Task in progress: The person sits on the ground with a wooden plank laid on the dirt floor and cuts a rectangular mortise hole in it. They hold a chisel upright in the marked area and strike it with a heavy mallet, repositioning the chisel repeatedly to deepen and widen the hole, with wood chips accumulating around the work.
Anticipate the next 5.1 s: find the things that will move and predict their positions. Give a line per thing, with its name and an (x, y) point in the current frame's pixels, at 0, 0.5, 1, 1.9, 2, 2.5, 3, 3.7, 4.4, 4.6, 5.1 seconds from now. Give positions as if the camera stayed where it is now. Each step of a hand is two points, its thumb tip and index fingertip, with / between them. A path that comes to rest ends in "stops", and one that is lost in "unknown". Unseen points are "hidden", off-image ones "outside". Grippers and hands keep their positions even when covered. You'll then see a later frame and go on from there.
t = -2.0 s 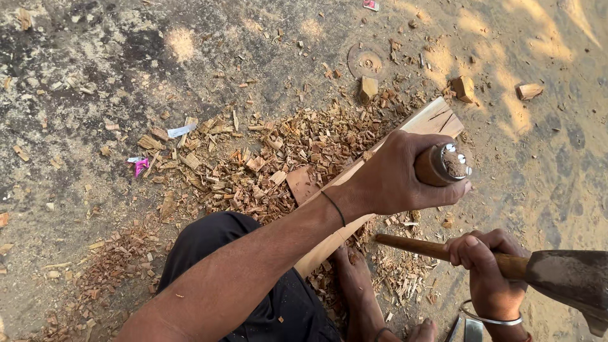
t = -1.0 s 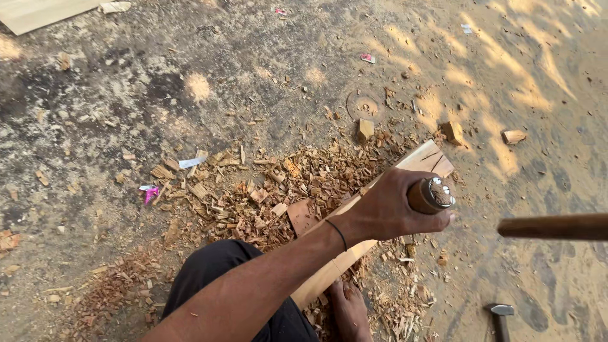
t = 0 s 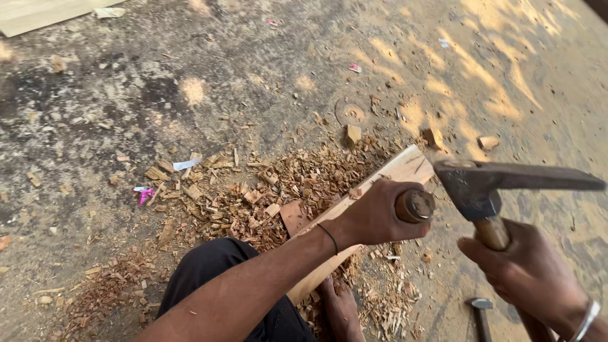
wooden-handled chisel: (413, 206) (415, 200) (413, 203) (403, 198) (414, 222) (391, 193) (425, 232) (425, 223) (422, 212) (420, 213) (411, 202)
adze-like mallet with iron head and wooden handle: (489, 228) (560, 178) (532, 211) (469, 287) (466, 303) (461, 301) (457, 301) (488, 272) (478, 259) (516, 270) (466, 243)
left hand: (430, 228)/(424, 212) (434, 222)/(420, 210) (435, 228)/(414, 214) (424, 215)/(412, 209) (431, 235)/(417, 224) (417, 215)/(401, 210) (437, 252)/(438, 228) (439, 249)/(447, 224) (436, 236)/(430, 220) (431, 232)/(431, 209) (427, 224)/(425, 205)
right hand: (327, 277)/(322, 289) (327, 277)/(322, 285) (329, 285)/(324, 283) (439, 261)/(438, 273) (436, 266)/(434, 283) (429, 271)/(427, 289) (417, 282)/(416, 297) (451, 279)/(456, 282) (446, 268)/(452, 280) (454, 272)/(459, 287) (366, 265)/(372, 283)

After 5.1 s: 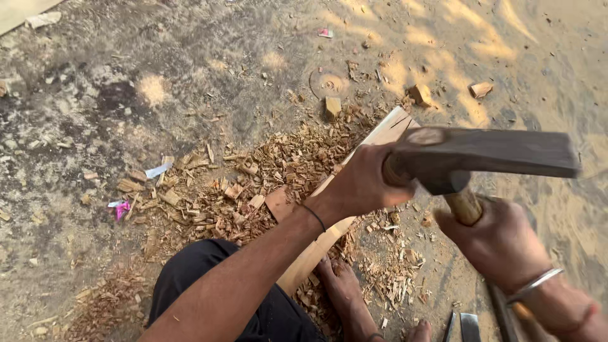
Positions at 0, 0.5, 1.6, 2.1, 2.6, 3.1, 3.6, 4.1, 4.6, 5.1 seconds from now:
wooden-handled chisel: (394, 170) (383, 157) (411, 179) (404, 175) (412, 173) (407, 165) (405, 173) (406, 172) (398, 185) (395, 185)
adze-like mallet with iron head and wooden handle: (462, 201) (458, 246) (513, 250) (492, 204) (569, 116) (523, 154) (474, 195) (598, 161) (474, 217) (470, 263)
left hand: (414, 190)/(410, 170) (411, 183)/(405, 170) (434, 207)/(420, 194) (428, 202)/(418, 183) (431, 196)/(424, 171) (428, 186)/(413, 169) (425, 194)/(417, 170) (425, 193)/(413, 175) (414, 203)/(406, 190) (408, 200)/(399, 191)
right hand: (361, 240)/(370, 257) (428, 235)/(433, 249) (469, 231)/(476, 254) (464, 222)/(472, 228) (322, 267)/(332, 276) (323, 259)/(337, 271) (448, 215)/(477, 234) (328, 258)/(328, 270) (446, 228)/(456, 240) (440, 242)/(440, 262)

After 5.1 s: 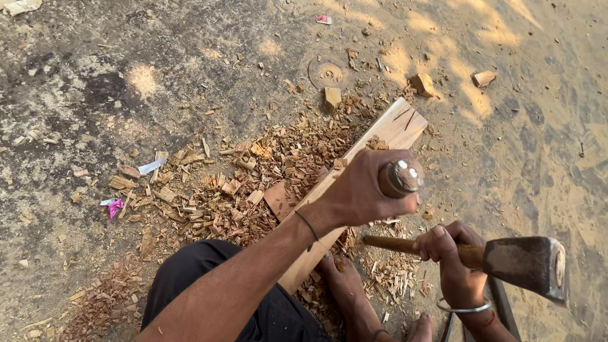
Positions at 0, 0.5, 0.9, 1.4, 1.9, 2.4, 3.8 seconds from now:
wooden-handled chisel: (398, 179) (346, 134) (396, 194) (412, 199) (406, 185) (403, 182) (307, 147)
adze-like mallet with iron head and wooden handle: (473, 256) (469, 264) (467, 264) (558, 201) (587, 211) (483, 200) (359, 258)
left hand: (413, 194)/(403, 185) (386, 146)/(368, 150) (419, 214)/(409, 197) (426, 226)/(426, 193) (420, 205)/(419, 179) (421, 208)/(426, 180) (318, 191)/(304, 170)
right hand: (443, 236)/(443, 255) (439, 243)/(437, 261) (436, 250)/(435, 268) (322, 243)/(312, 262) (435, 225)/(432, 233) (334, 247)/(330, 258) (348, 272)/(362, 282)

